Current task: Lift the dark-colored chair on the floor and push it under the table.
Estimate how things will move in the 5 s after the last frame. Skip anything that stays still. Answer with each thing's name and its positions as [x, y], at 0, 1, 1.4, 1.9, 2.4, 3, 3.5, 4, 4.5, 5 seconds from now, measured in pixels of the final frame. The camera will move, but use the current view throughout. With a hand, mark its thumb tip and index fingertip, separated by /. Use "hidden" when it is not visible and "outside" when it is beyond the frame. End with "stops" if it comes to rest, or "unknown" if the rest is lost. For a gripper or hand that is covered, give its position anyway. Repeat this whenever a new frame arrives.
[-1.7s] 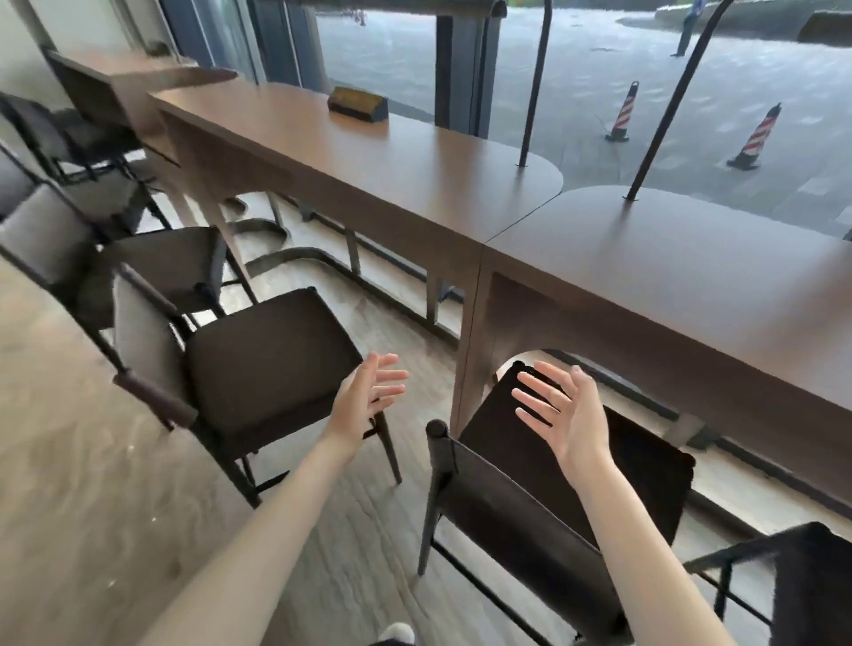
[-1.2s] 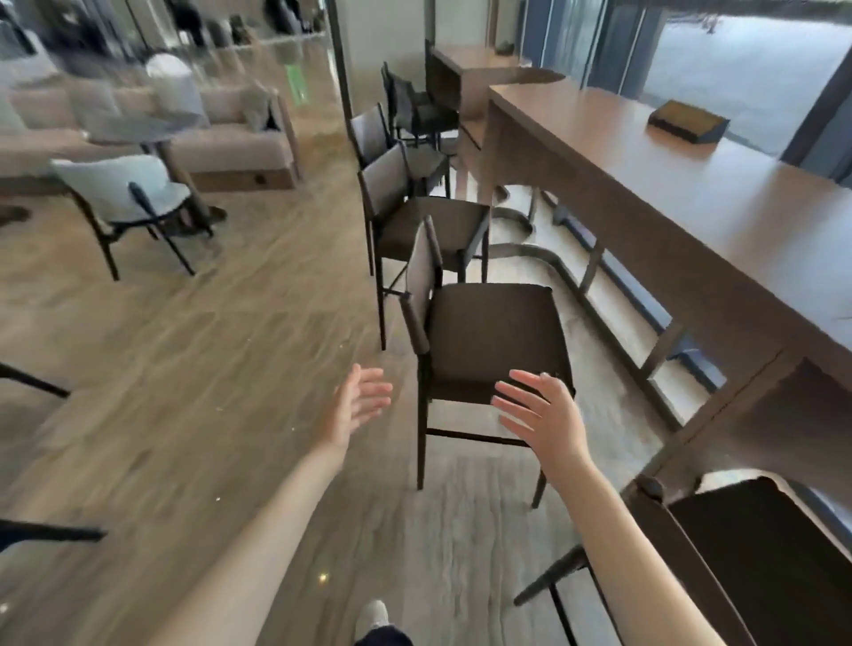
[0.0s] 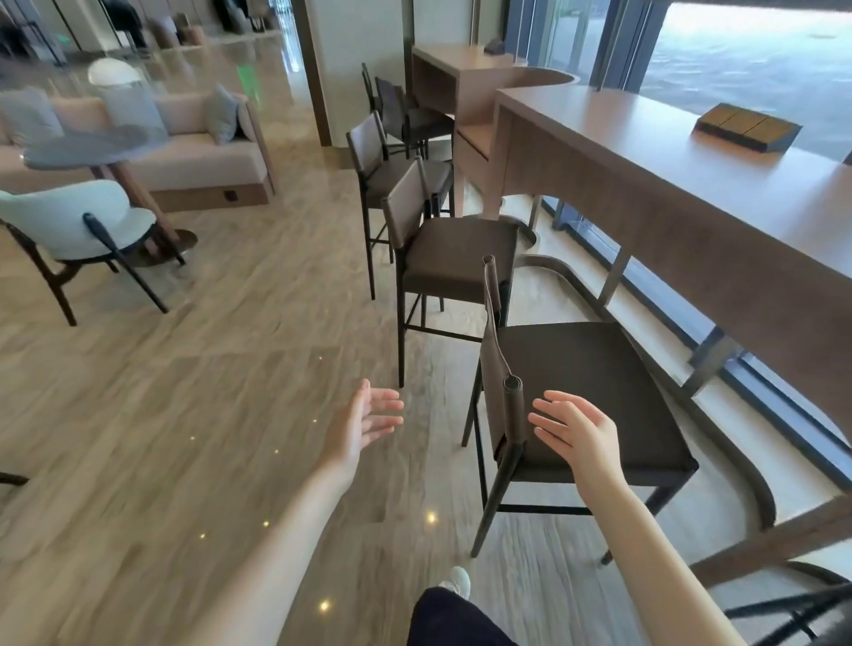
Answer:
dark brown bar chair: [572, 402] [572, 402] [572, 402] [572, 402] [572, 402] [554, 390] [580, 396] [628, 408] [639, 414] [636, 425]
left hand: [365, 382]/[398, 400] [532, 252]/[548, 276] [633, 294]/[641, 327] [608, 291]/[602, 325] [511, 328]/[562, 316] [501, 351]/[501, 362] [546, 366]/[541, 369] [632, 390]/[624, 396] [675, 416]/[670, 423] [677, 439]/[676, 451]
right hand: [553, 404]/[543, 395] [592, 325]/[596, 312] [665, 394]/[675, 386] [615, 393]/[622, 385] [500, 348]/[549, 339] [509, 389]/[507, 397] [563, 403]/[562, 413] [677, 428]/[682, 440] [733, 453]/[736, 465] [743, 488]/[746, 502]

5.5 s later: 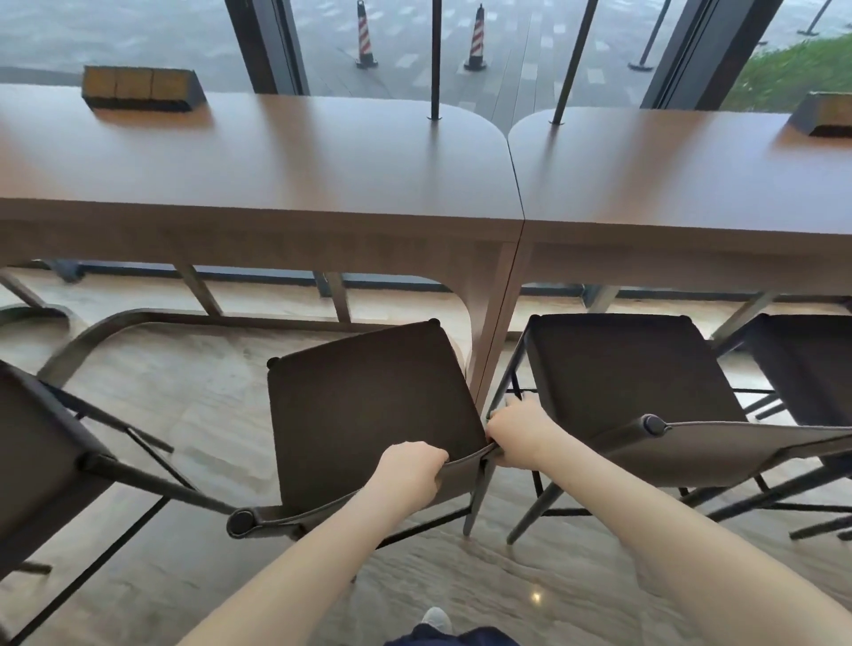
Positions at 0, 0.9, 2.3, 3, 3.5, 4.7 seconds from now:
dark brown bar chair: [373, 424] [365, 425] [299, 385] [293, 388] [307, 392] [312, 403]
left hand: [429, 463]/[432, 463] [330, 502]/[307, 509] [226, 440]/[210, 436] [227, 438]/[205, 444] [337, 443]/[317, 448] [347, 408]/[352, 434]
right hand: [492, 446]/[495, 438] [363, 490]/[379, 491] [267, 441]/[277, 447] [286, 440]/[293, 449] [367, 440]/[391, 440] [342, 423]/[351, 415]

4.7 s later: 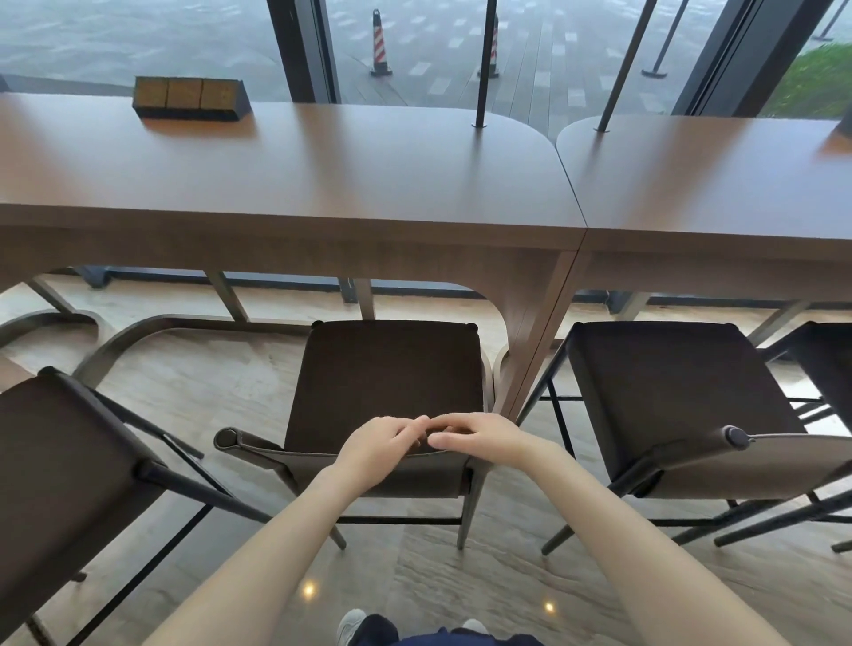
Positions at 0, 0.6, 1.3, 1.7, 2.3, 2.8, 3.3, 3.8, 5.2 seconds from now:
dark brown bar chair: [60, 480] [60, 480] [60, 480] [60, 480] [60, 480] [60, 480] [60, 480] [60, 480] [24, 500]
left hand: [427, 417]/[427, 444] [361, 380]/[391, 389] [159, 464]/[206, 443] outside outside outside outside outside outside
right hand: [424, 433]/[425, 424] [496, 372]/[469, 371] [334, 371]/[305, 382] [17, 549]/outside outside outside outside outside outside

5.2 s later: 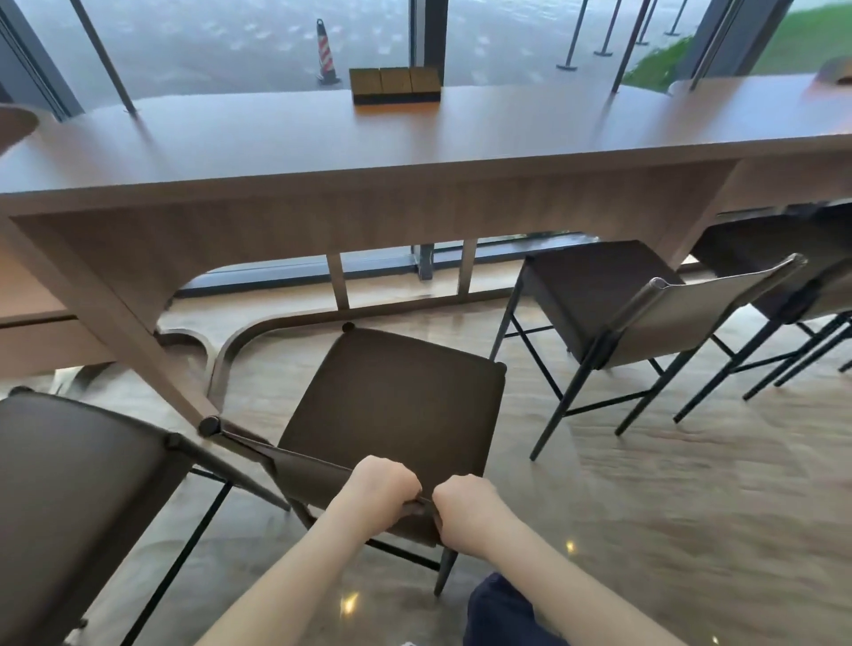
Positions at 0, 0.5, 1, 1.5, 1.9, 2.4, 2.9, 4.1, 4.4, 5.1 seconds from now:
dark brown bar chair: [389, 426] [413, 398] [431, 367] [433, 339] [435, 338] [436, 347] [439, 348] [445, 349] [442, 344] [441, 333]
left hand: [421, 495]/[405, 491] [481, 436]/[462, 435] [529, 368]/[512, 368] [532, 318]/[514, 320] [542, 306]/[526, 312] [557, 318]/[545, 327] [558, 319]/[546, 329] [448, 370]/[429, 381] [436, 361]/[417, 374] [404, 343]/[386, 350]
right hand: [446, 508]/[448, 510] [499, 438]/[502, 439] [545, 367]/[547, 369] [542, 317]/[542, 320] [554, 304]/[555, 307] [571, 313]/[576, 318] [571, 317]/[574, 321] [489, 355]/[499, 357] [477, 349]/[488, 352] [451, 338]/[460, 343]

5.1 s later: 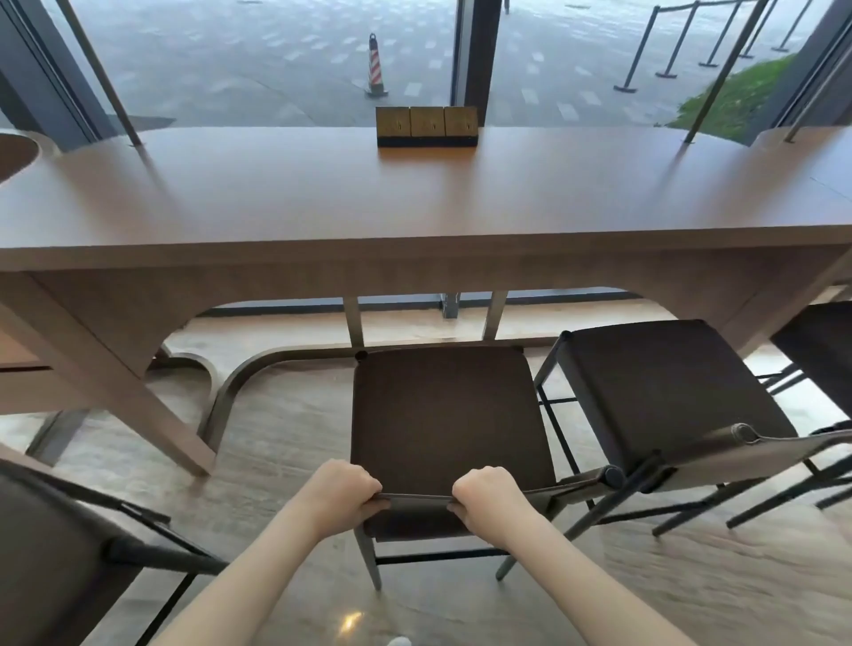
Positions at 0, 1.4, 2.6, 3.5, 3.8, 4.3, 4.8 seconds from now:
dark brown bar chair: [450, 429] [449, 426] [449, 415] stops
left hand: [388, 491]/[367, 491] [500, 476]/[468, 481] [439, 470]/[409, 463] [447, 462]/[417, 464] [448, 436]/[443, 443] [442, 401]/[457, 398] [422, 307]/[440, 301]
right hand: [451, 491]/[464, 493] [564, 471]/[585, 472] [556, 456]/[580, 454] [545, 453]/[565, 450] [537, 458]/[546, 458] [550, 398]/[520, 390] [580, 286]/[531, 293]

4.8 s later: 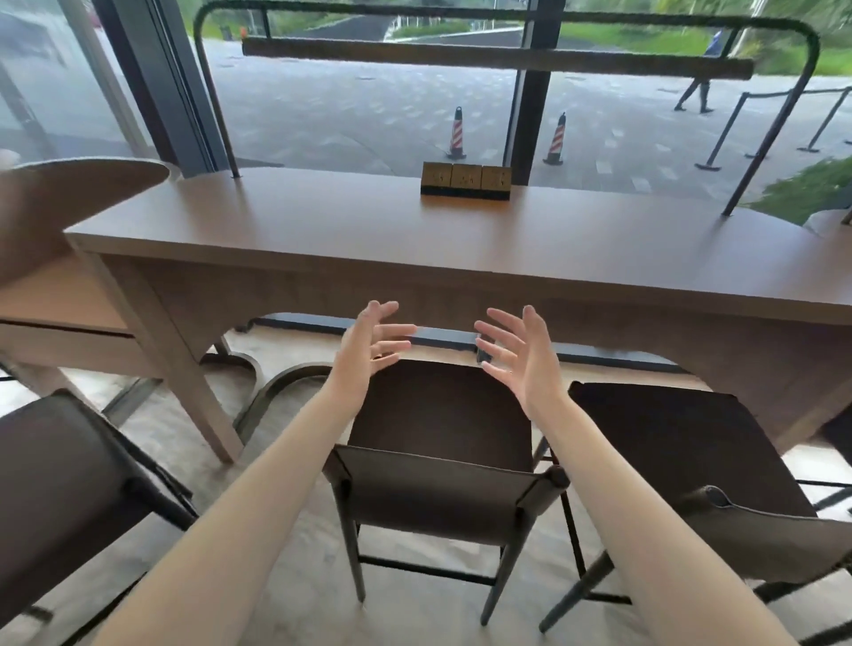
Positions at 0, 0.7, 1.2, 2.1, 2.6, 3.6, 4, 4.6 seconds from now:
left hand: [377, 303]/[401, 305] [78, 505]/[132, 483] outside unknown
right hand: [520, 308]/[486, 313] [304, 414]/[272, 438] outside outside outside outside outside outside

